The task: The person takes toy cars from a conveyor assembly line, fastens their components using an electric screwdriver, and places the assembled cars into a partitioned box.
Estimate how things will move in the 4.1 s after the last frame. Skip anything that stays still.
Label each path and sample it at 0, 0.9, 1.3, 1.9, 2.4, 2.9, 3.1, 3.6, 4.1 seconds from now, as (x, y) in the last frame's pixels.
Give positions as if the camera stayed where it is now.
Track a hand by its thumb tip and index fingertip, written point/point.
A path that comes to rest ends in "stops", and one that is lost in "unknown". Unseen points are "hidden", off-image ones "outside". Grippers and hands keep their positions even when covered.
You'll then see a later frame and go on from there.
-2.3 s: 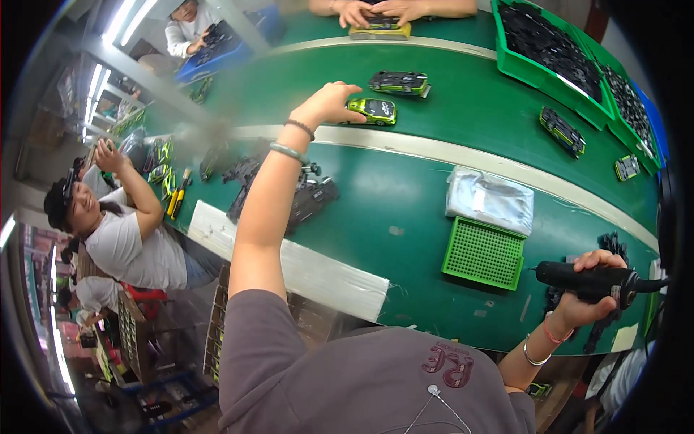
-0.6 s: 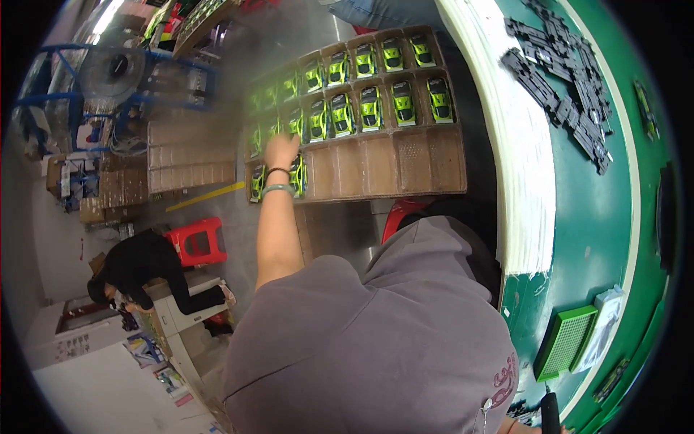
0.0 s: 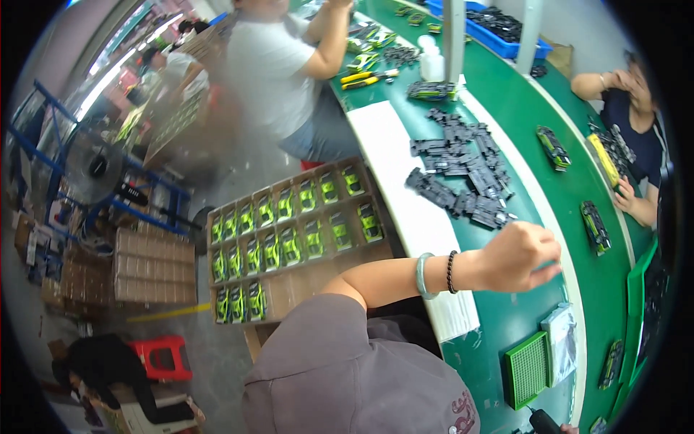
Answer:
black electric screwdriver: (544, 422) outside outside outside outside stops
left hand: (553, 272)/(546, 263) (534, 312)/(535, 305) (527, 307)/(533, 303) (525, 308)/(532, 306) (527, 316)/(533, 310) stops

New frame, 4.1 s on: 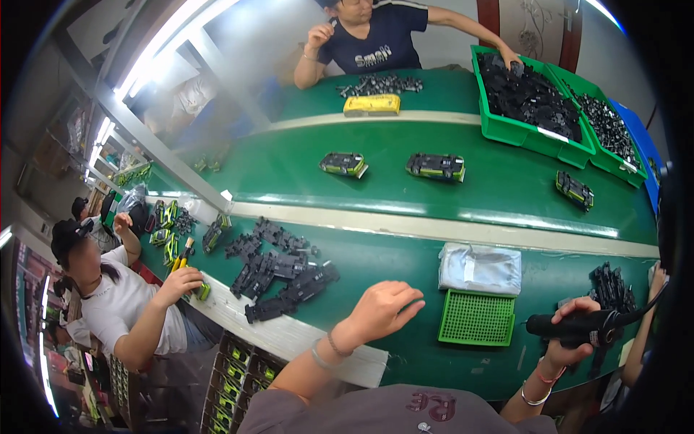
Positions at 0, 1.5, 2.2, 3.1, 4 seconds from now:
black electric screwdriver: (575, 327) (583, 307) (584, 308) (575, 300) (569, 285)
lime green and black toy car: (343, 165) (478, 250) (491, 265) stops
left hand: (420, 303)/(419, 295) (461, 263)/(471, 236) (475, 282)/(487, 261) stops
right hand: (590, 356)/(579, 299) (570, 323)/(567, 295) (570, 341)/(555, 298) (566, 345)/(535, 284) (558, 326)/(525, 278)

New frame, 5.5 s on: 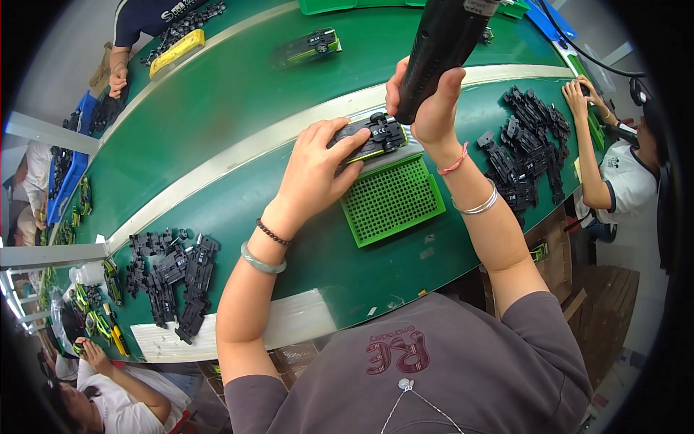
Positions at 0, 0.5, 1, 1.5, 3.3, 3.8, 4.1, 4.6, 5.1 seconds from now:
black electric screwdriver: (442, 49) (511, 120) (491, 122) (484, 120) (467, 58) (516, 159) (515, 157) (514, 161) (523, 164)
lime green and black toy car: (368, 139) (368, 136) (368, 136) (368, 137) (346, 147) (154, 149) (170, 151) (289, 65) (144, 185)
right hand: (464, 75)/(396, 79) (537, 181)/(442, 129) (509, 175)/(427, 135) (497, 173)/(420, 136) (475, 130)/(367, 90) (568, 178)/(521, 107) (588, 160)/(540, 119) (590, 171)/(539, 123) (593, 176)/(546, 129)

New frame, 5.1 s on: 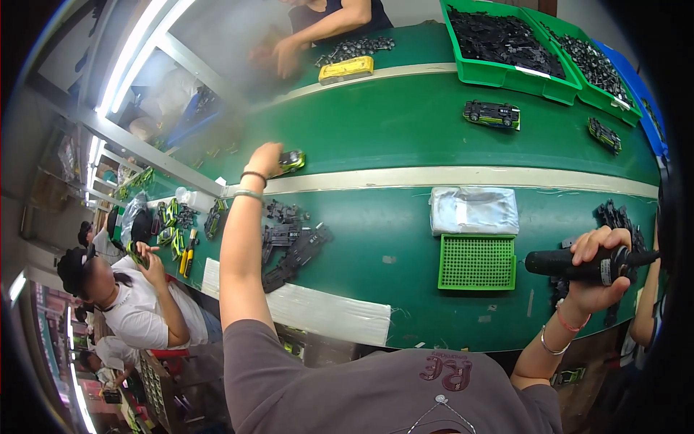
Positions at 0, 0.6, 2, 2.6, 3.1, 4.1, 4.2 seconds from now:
black electric screwdriver: (578, 264) (572, 266) (563, 233) (571, 253) (567, 271) (558, 282) (555, 280)
lime green and black toy car: (286, 163) (423, 120) (289, 427) (328, 403) (317, 401) hidden hidden
left hand: (278, 172)/(279, 154) (414, 128)/(420, 115) (292, 413)/(283, 419) (325, 394)/(313, 399) (295, 376)/(291, 385) (406, 276)/(403, 256) (406, 276)/(403, 255)
right hand: (626, 287)/(606, 240) (620, 297)/(604, 244) (635, 195)/(618, 191) (632, 259)/(608, 208) (616, 297)/(600, 244) (579, 332)/(579, 247) (579, 330)/(578, 247)

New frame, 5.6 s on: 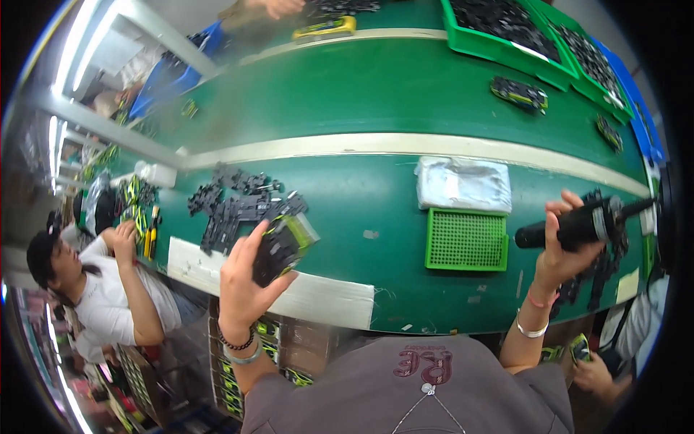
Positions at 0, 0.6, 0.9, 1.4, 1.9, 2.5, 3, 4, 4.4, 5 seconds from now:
black electric screwdriver: (569, 228) (578, 215) (590, 216) (574, 152) (561, 130) (558, 129) (594, 160) (469, 99) (459, 94) (552, 132)
lime green and black toy car: (282, 247) (481, 183) (477, 181) (475, 182) (474, 181) (472, 182) (475, 183) (456, 184) (454, 183) (458, 186)
left hand: (295, 272)/(270, 225) (465, 203)/(467, 163) (453, 202)/(458, 161) (453, 202)/(457, 163) (451, 202)/(458, 165) (451, 201)/(458, 164) (478, 208)/(483, 186) (430, 202)/(425, 163) (432, 200)/(426, 160) (447, 204)/(442, 185)
right hand: (551, 211)/(598, 200) (563, 237)/(558, 192) (586, 247)/(557, 193) (577, 191)/(533, 144) (558, 160)/(516, 143) (558, 161)/(517, 137) (616, 218)/(542, 146) (464, 151)/(430, 138) (452, 135)/(429, 136) (576, 198)/(483, 133)

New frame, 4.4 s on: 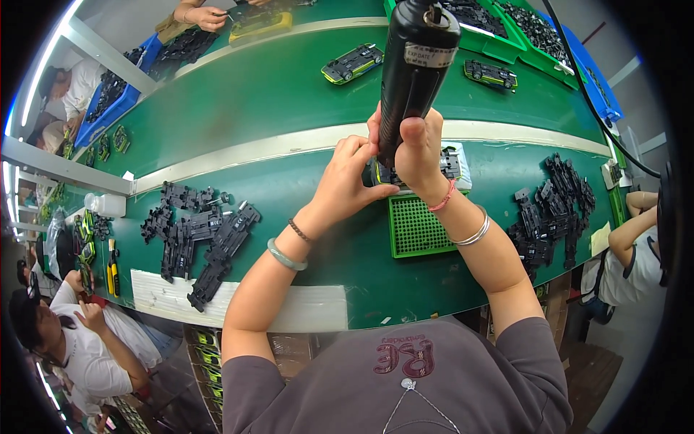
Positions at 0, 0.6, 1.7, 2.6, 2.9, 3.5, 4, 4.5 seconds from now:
black electric screwdriver: (412, 78) (516, 109) (549, 203) (544, 199) (547, 209) (553, 200) stops
lime green and black toy car: (412, 169) (418, 172) (392, 148) (131, 264) (131, 264) hidden hidden hidden
lime green and black toy car: (352, 63) (352, 63) (352, 63) (352, 63) (352, 63) (417, 70) (451, 166) (445, 166)
left hand: (391, 189)/(380, 150) (407, 192)/(400, 173) (376, 171)/(362, 132) (137, 263)/(115, 261) (206, 142)/(192, 126) (388, 88)/(387, 68) (408, 186)/(424, 160) (408, 187)/(423, 162)
right hand: (410, 121)/(383, 125) (549, 173)/(441, 116) (558, 226)/(526, 188) (552, 226)/(522, 184) (549, 242)/(524, 194) (556, 234)/(517, 192) (526, 208)/(573, 176) (527, 213)/(546, 177)

